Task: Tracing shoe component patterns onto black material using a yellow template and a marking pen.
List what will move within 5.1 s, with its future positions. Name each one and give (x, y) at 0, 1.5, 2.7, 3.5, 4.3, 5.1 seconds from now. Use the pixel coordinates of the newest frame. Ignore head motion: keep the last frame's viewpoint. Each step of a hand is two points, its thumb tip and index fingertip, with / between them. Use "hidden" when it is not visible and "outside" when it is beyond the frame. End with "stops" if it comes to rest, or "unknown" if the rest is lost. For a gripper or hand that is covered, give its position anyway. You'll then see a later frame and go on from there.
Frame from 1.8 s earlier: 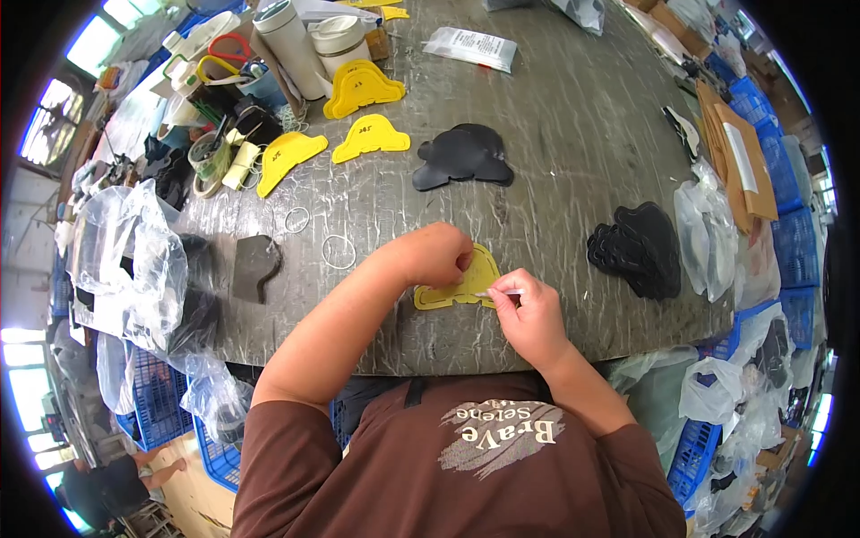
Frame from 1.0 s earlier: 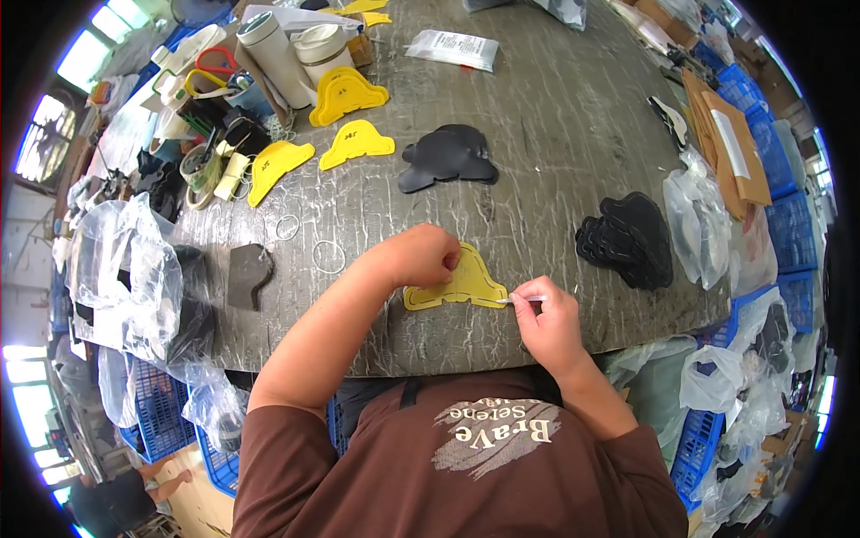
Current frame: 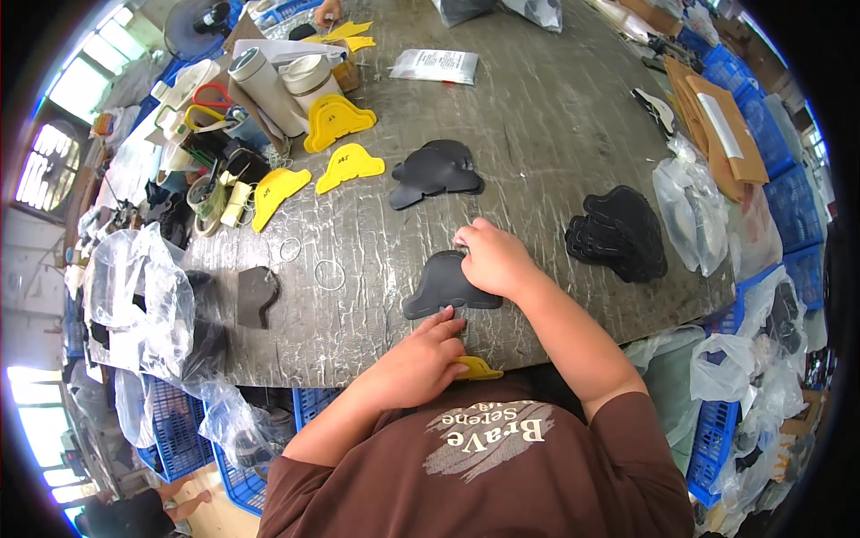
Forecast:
yellow pattern template: (474, 367) (356, 310) (452, 294) stops
white marking pen: (460, 245) hidden hidden (499, 321) (499, 322) (507, 312)
black shoe piece: (438, 171) (428, 244) hidden hidden hidden hidden
left hand: (459, 369)/(454, 357) (332, 295)/(350, 284) (429, 314)/(417, 286) (430, 338)/(431, 323) (475, 380)/(470, 327) (484, 378)/(471, 325)
right hand: (469, 260)/(461, 245) (457, 258)/(452, 243) (480, 326)/(488, 297) (489, 331)/(493, 308) (488, 330)/(493, 310) (495, 323)/(501, 308)

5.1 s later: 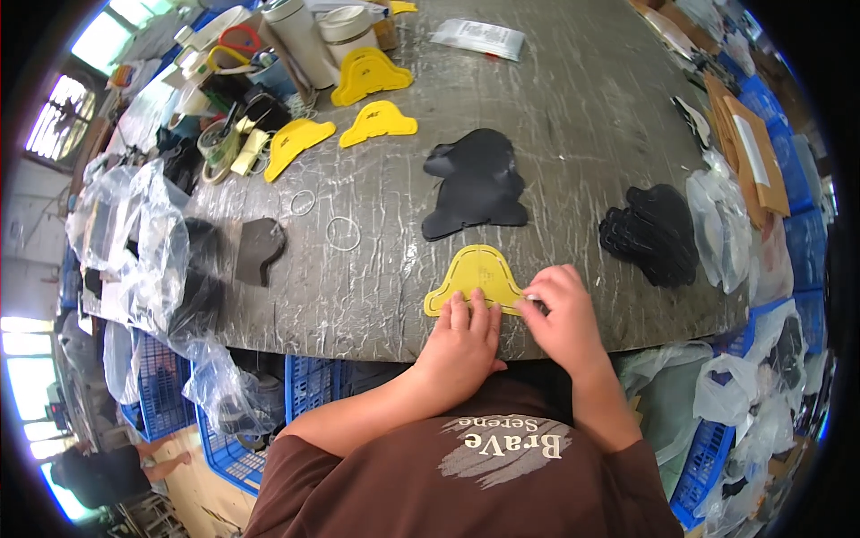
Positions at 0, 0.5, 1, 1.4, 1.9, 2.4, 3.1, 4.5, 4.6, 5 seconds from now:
yellow pattern template: (477, 277) (452, 284) (454, 282) (465, 282) (478, 278) stops
white marking pen: (531, 297) (469, 278) (472, 272) (479, 254) (491, 232) (498, 231) (512, 238) (557, 301) (558, 303) (553, 319)
right hand: (517, 308)/(525, 292) (454, 285)/(462, 279) (459, 277)/(465, 274) (465, 258)/(474, 257) (477, 236)/(484, 235) (488, 231)/(495, 231) (502, 236)/(511, 237) (546, 298)/(552, 298) (548, 301)/(554, 300) (542, 317)/(550, 317)

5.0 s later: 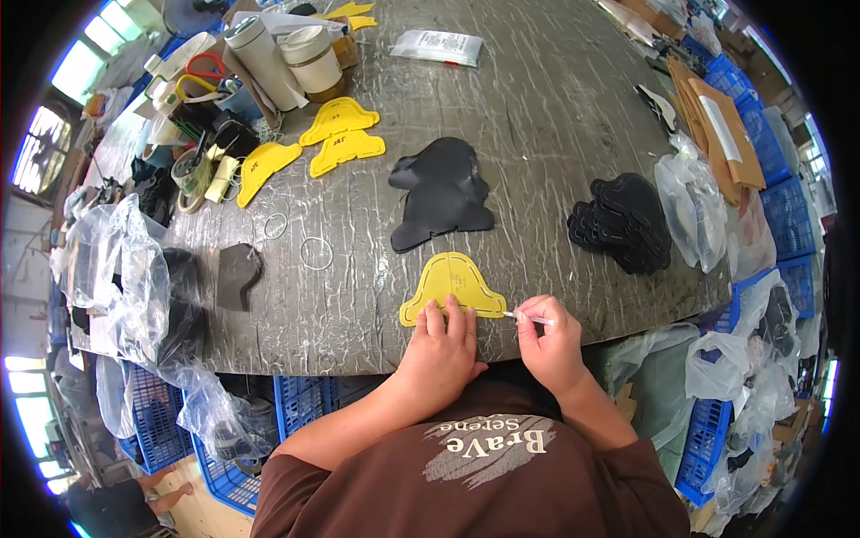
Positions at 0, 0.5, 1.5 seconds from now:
yellow pattern template: (451, 285) (462, 279) (472, 281)
white marking pen: (529, 317) (525, 313) (432, 314)
left hand: (478, 368)/(466, 312) (466, 332)/(457, 304) (449, 292)/(455, 276)
right hand: (518, 316)/(526, 316) (513, 314)/(521, 311) (424, 319)/(432, 316)

